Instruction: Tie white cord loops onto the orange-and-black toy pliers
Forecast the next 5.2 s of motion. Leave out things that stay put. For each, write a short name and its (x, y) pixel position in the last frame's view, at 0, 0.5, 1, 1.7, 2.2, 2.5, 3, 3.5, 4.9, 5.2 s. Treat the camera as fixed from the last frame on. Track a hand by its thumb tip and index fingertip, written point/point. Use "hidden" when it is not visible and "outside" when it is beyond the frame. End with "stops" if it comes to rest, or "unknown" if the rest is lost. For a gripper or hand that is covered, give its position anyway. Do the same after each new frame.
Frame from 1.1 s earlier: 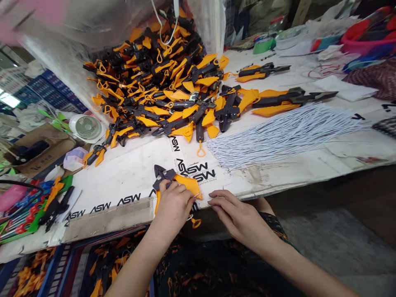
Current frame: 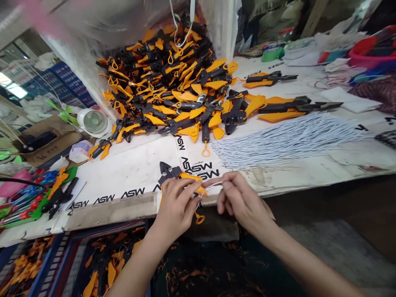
orange-and-black toy pliers: (179, 178) (176, 184) (176, 184) (176, 184) (176, 184) (176, 184) (176, 184) (176, 184) (175, 185) (110, 245)
white cord: (210, 185) (193, 216) (184, 209) (191, 205) (192, 209) (193, 206) (194, 207) (190, 212) (212, 219) (149, 266)
left hand: (196, 195)/(201, 182) (187, 215)/(194, 204) (181, 211)/(190, 212) (189, 208)/(189, 209) (190, 211)/(190, 214) (192, 209)/(192, 215) (188, 211)/(193, 213) (184, 217)/(189, 219) (184, 194)/(173, 178) (123, 242)/(116, 233)
right hand: (220, 178)/(220, 185) (186, 205)/(191, 211) (189, 209)/(188, 210) (189, 205)/(192, 212) (189, 210)/(193, 215) (192, 211)/(199, 214) (191, 209)/(197, 215) (187, 215)/(195, 222) (235, 179)/(234, 177) (241, 170)/(241, 172)

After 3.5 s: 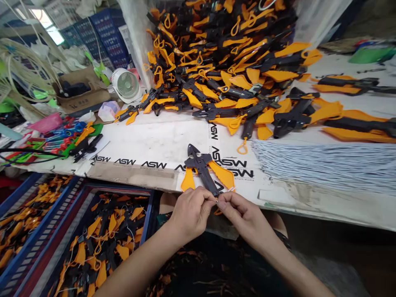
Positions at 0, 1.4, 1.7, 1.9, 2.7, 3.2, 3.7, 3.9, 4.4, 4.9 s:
orange-and-black toy pliers: (204, 169) (201, 168) (126, 199) hidden hidden hidden hidden hidden hidden hidden
orange-and-black toy pliers: hidden hidden hidden hidden hidden (198, 138) (228, 137) (223, 143) (218, 155) (219, 159)
orange-and-black toy pliers: (251, 121) (251, 121) (251, 121) (251, 121) (246, 118) (193, 133) (190, 141) (183, 137) (167, 146) (172, 149)
orange-and-black toy pliers: (223, 114) (223, 114) (223, 114) (223, 114) (214, 110) (165, 132) (144, 133) stops
white cord: (218, 197) (234, 212) (156, 228) hidden hidden hidden hidden hidden hidden hidden
left hand: (212, 200)/(214, 203) (209, 179)/(200, 161) (138, 201)/(132, 192) unknown
right hand: (217, 200)/(219, 208) (278, 183)/(275, 180) (285, 176)/(281, 178) (285, 174)/(282, 178) (240, 120)/(256, 111) (195, 148)/(198, 135) (229, 147)/(223, 149) (211, 159)/(208, 159) (192, 180)/(189, 172) (281, 175)/(278, 179)

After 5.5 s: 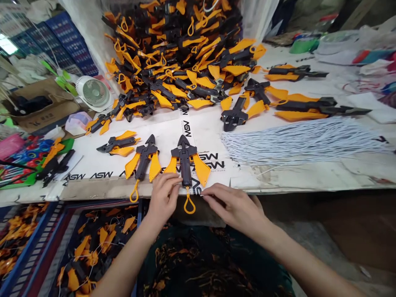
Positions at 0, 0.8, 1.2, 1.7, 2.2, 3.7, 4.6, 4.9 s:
white cord: (198, 195) (195, 195) (195, 195) (192, 194) (177, 198) (173, 194) (161, 199) (164, 195)
left hand: (178, 186)/(183, 181) (197, 204)/(194, 199) (198, 204)/(194, 200) (191, 195)/(192, 195) (163, 197)/(166, 202) (175, 195)/(175, 191) (154, 202)/(158, 205) (163, 199)/(166, 194)
right hand: (208, 198)/(200, 198) (201, 194)/(199, 198) (201, 194)/(198, 197) (200, 193)/(196, 192) (199, 194)/(193, 186) (179, 190)/(178, 191) (163, 201)/(161, 201) (164, 199)/(166, 201)

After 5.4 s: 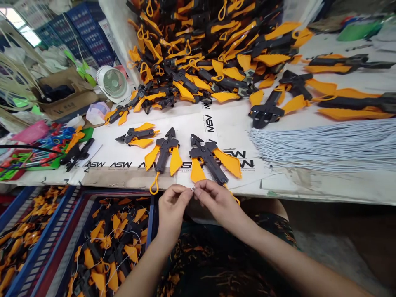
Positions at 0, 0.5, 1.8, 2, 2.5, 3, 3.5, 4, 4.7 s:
white cord: (193, 190) (196, 189) (193, 193) (190, 193) (194, 197) (179, 191) (261, 182) (237, 172) (217, 198)
left hand: (191, 189)/(190, 193) (196, 188)/(192, 192) (188, 193)/(191, 195) (187, 193)/(189, 196) (188, 198)/(192, 199) (171, 199)/(168, 197) (236, 197)/(234, 181) (235, 174)/(235, 172) (220, 171)/(221, 176)
right hand: (194, 188)/(195, 194) (199, 187)/(195, 194) (194, 194)/(194, 198) (192, 194)/(198, 201) (196, 196)/(198, 203) (226, 195)/(214, 189) (271, 188)/(261, 187) (223, 205)/(211, 202) (246, 207)/(231, 201)

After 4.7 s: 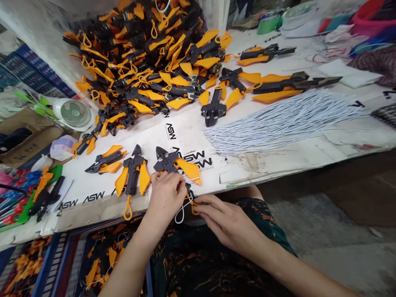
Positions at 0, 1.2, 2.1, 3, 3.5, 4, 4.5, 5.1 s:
white cord: (181, 211) (185, 209) (195, 190) (190, 202) (188, 204) (193, 207) (189, 205) (185, 207)
left hand: (181, 183)/(184, 187) (188, 180)/(192, 185) (192, 196)/(196, 187) (186, 208)/(189, 207) (185, 203)/(186, 213) (189, 207)/(190, 210) (182, 206)/(186, 209) (177, 208)/(180, 211)
right hand: (206, 213)/(194, 211) (207, 179)/(203, 178) (198, 193)/(197, 193) (185, 207)/(191, 208) (193, 205)/(184, 208) (187, 211)/(196, 214) (182, 208)/(189, 211) (182, 209)/(189, 214)

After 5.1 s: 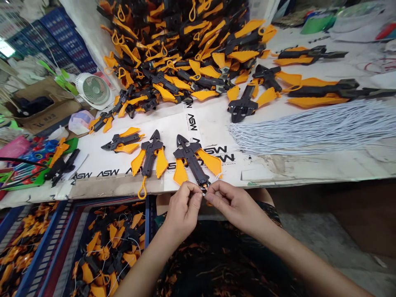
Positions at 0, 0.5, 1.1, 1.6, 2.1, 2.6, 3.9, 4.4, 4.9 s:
orange-and-black toy pliers: (192, 158) (192, 158) (192, 158) (155, 178) hidden hidden hidden hidden hidden
orange-and-black toy pliers: (151, 153) (151, 153) (151, 153) (151, 153) (151, 153) (177, 149) (196, 157) stops
white cord: (204, 194) (210, 188) (228, 201) (182, 226) (125, 270) hidden hidden hidden hidden
white cord: hidden hidden hidden hidden (263, 149) (245, 173) (202, 188) stops
left hand: (199, 192)/(200, 195) (207, 196)/(210, 189) (197, 175)/(197, 172) (156, 199)/(147, 183) unknown
right hand: (206, 193)/(210, 200) (212, 189)/(215, 199) (244, 172)/(237, 171) (260, 154)/(261, 156) (268, 150)/(266, 150) (248, 174)/(242, 171) (209, 187)/(206, 190) (208, 189)/(204, 192) (213, 187)/(208, 187)

